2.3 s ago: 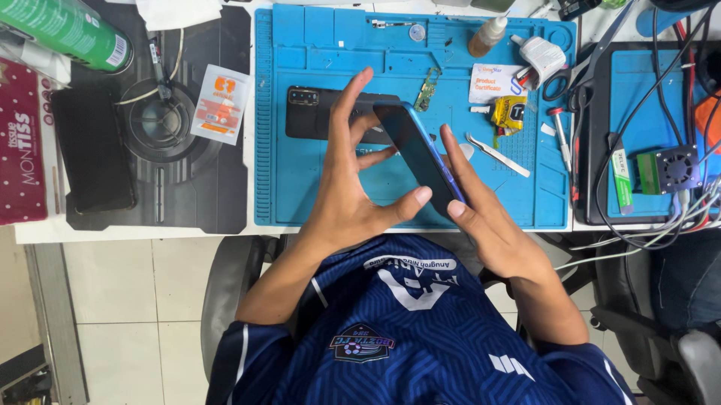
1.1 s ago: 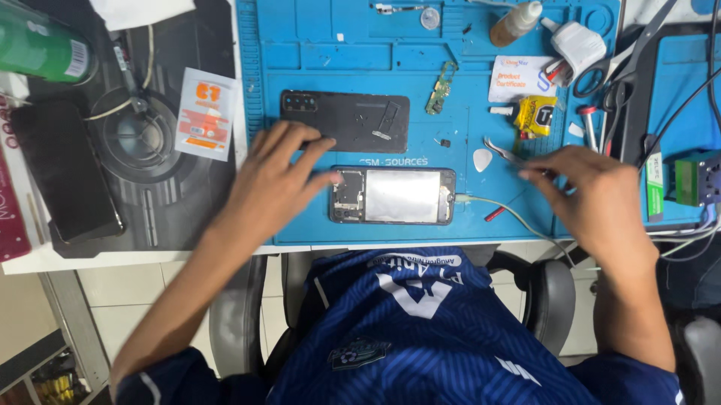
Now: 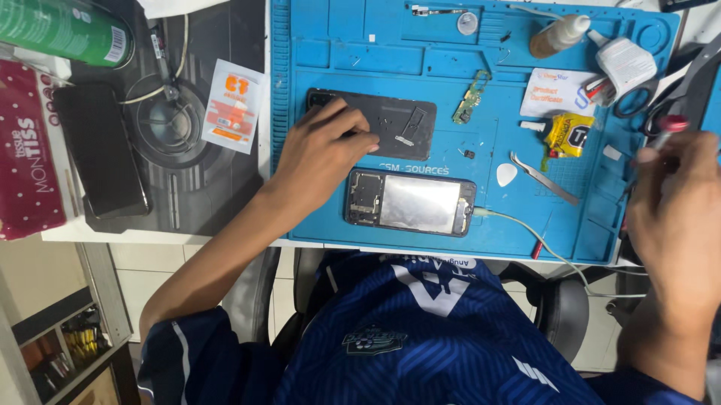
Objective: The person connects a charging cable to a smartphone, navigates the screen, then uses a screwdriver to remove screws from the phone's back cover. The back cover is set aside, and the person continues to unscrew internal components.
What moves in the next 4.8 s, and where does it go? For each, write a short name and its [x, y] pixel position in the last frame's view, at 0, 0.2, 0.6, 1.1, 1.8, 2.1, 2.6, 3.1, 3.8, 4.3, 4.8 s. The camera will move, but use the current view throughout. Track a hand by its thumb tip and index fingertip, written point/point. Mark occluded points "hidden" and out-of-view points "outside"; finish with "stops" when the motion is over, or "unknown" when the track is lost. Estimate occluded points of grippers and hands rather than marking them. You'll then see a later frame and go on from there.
gray screwdriver with red cap: [660, 141] [671, 145] [498, 139] [473, 157] [430, 161] [416, 158] [412, 162] [445, 182] [397, 189] [416, 167] [411, 159]
left hand: [373, 153]/[370, 146] [374, 148]/[368, 144] [382, 177]/[375, 168] [366, 175]/[340, 153] [384, 167]/[378, 135] [381, 167]/[384, 130] [381, 171]/[384, 130] [371, 145]/[378, 127] [367, 158]/[370, 145] [375, 165]/[359, 127] [368, 163]/[356, 132]
right hand: [647, 155]/[664, 159] [668, 145]/[678, 133] [449, 153]/[493, 131] [409, 167]/[453, 139] [401, 171]/[422, 131] [398, 169]/[407, 129] [395, 174]/[400, 140] [408, 180]/[427, 159] [382, 182]/[391, 169] [403, 162]/[410, 147] [397, 157]/[405, 136]

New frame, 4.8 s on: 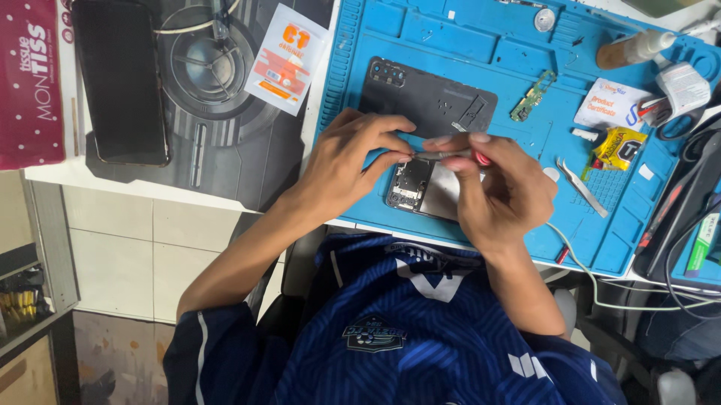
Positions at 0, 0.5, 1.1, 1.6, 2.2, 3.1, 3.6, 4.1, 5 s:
gray screwdriver with red cap: [453, 155] [430, 149] [421, 153] [411, 173] [403, 195] [420, 184] [429, 157] [429, 150] [453, 148]
left hand: [413, 153]/[412, 118] [409, 156]/[414, 113] [403, 152]/[413, 109] [392, 150]/[417, 108] [434, 114]/[451, 105] [439, 96]/[440, 94] [386, 151]/[376, 128] [394, 154]/[383, 125] [402, 157]/[393, 116]
right hand: [454, 152]/[478, 133] [435, 146]/[441, 125] [436, 149]/[432, 137] [407, 173]/[419, 150] [392, 187]/[411, 175] [408, 174]/[438, 170] [429, 158]/[443, 150] [423, 155]/[451, 140] [455, 145]/[489, 128]

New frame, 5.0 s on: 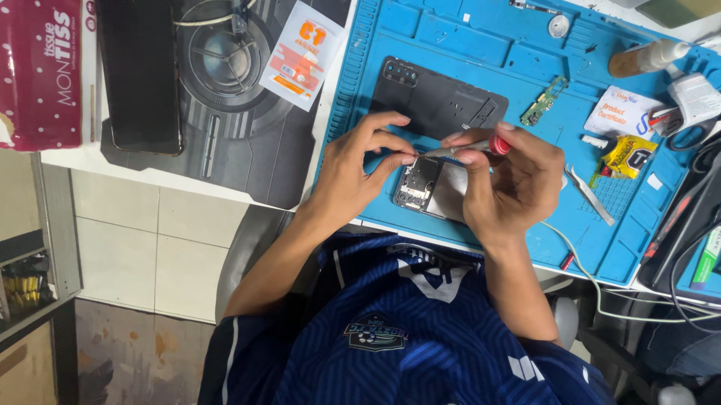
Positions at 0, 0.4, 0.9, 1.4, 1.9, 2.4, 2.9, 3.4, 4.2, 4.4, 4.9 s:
gray screwdriver with red cap: [465, 149] [460, 148] [433, 147] [424, 180] [416, 187] [438, 175] [463, 161] [480, 174] [453, 172] [447, 172] [590, 212]
left hand: [413, 155]/[407, 114] [415, 156]/[409, 131] [408, 157]/[406, 136] [405, 126]/[408, 112] [440, 113]/[439, 108] [410, 138]/[406, 126] [405, 156]/[408, 115] [418, 170]/[427, 130] [420, 178]/[440, 141] [420, 174]/[440, 144] [441, 127]/[458, 111]
right hand: [467, 145]/[503, 129] [462, 142]/[481, 124] [423, 156]/[426, 136] [413, 186]/[426, 165] [395, 192]/[413, 176] [430, 170]/[420, 152] [460, 156]/[487, 138] [482, 167]/[515, 152] [454, 169]/[464, 146] [450, 171]/[456, 151] [589, 206]/[657, 202]

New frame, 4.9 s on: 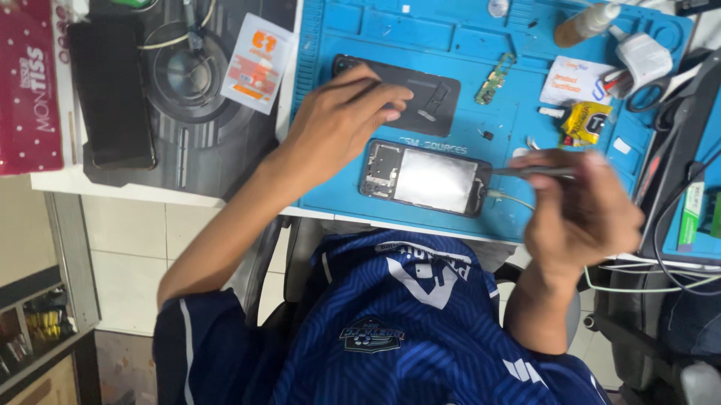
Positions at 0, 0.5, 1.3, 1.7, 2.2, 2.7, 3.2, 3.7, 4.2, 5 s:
gray screwdriver with red cap: [541, 171] [613, 188] [583, 171] [577, 167] [565, 163] [559, 158] [555, 157] [549, 157] [553, 160] [555, 163]
left hand: [393, 114]/[403, 96] [408, 119]/[407, 117] [397, 113]/[408, 91] [387, 115]/[393, 100] [363, 136]/[393, 123] [373, 178]/[396, 172] [395, 174]/[408, 166] [372, 176]/[406, 179] [374, 187]/[383, 173] [379, 185]/[373, 186]
right hand: [544, 167]/[594, 148] [614, 187]/[696, 178] [577, 169]/[646, 156] [571, 167]/[638, 149] [562, 164]/[622, 143] [552, 156]/[614, 135] [551, 154]/[607, 133] [548, 157]/[603, 131] [548, 156]/[601, 138] [550, 159]/[603, 144]

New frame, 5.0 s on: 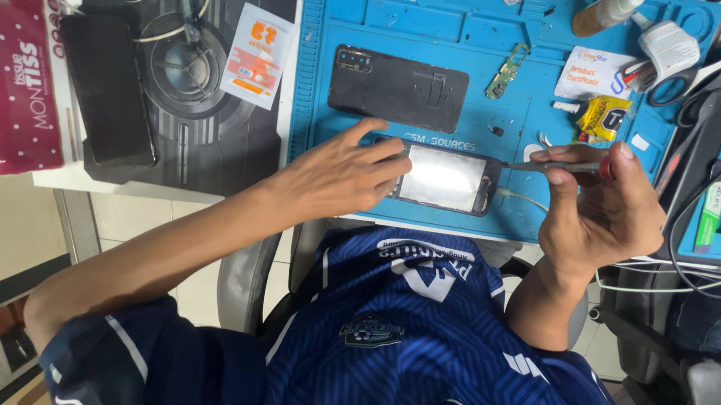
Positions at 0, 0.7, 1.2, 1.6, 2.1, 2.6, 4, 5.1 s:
gray screwdriver with red cap: [561, 166] [562, 168] [558, 165] [559, 164] [560, 165] [550, 161] [412, 153] [401, 176]
left hand: [379, 183]/[373, 184] [396, 167]/[395, 157] [393, 175]/[395, 166] [394, 178]/[394, 168] [392, 184]/[395, 173] [386, 206]/[391, 171] [388, 194]/[393, 171] [384, 195]/[395, 173]
right hand: [557, 162]/[612, 149] [558, 164]/[618, 149] [554, 161]/[610, 145] [553, 160]/[610, 145] [554, 161]/[609, 145] [548, 159]/[602, 143] [414, 154]/[418, 129] [393, 181]/[397, 157]

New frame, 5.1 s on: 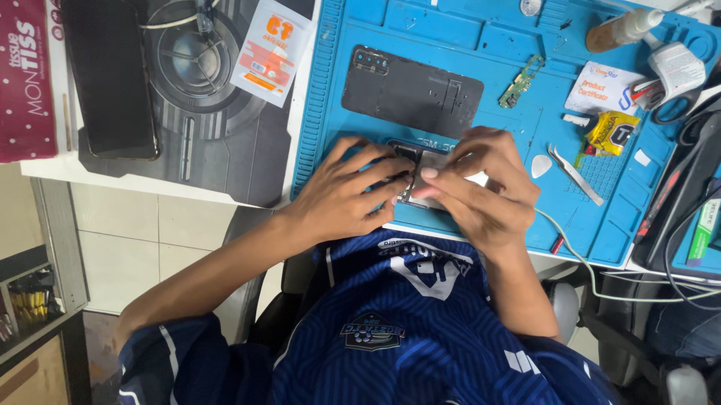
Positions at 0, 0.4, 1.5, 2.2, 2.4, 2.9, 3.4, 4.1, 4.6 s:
gray screwdriver with red cap: [426, 183] [427, 177] [524, 145] [516, 143] [484, 149] [427, 153] [426, 155] [423, 167] [403, 158]
left hand: [398, 198]/[411, 176] [389, 172]/[399, 160] [431, 98]/[428, 91] [419, 133]/[418, 107] [402, 146]/[411, 135] [386, 166]/[375, 160] [386, 169]/[378, 165] [394, 168]/[386, 167] [379, 174]/[383, 172]
right hand: [415, 187]/[425, 164] [420, 185]/[427, 166] [540, 147]/[582, 118] [531, 147]/[581, 117] [506, 153]/[552, 121] [439, 147]/[458, 124] [436, 146]/[453, 122] [425, 159]/[431, 156] [403, 159]/[398, 148]

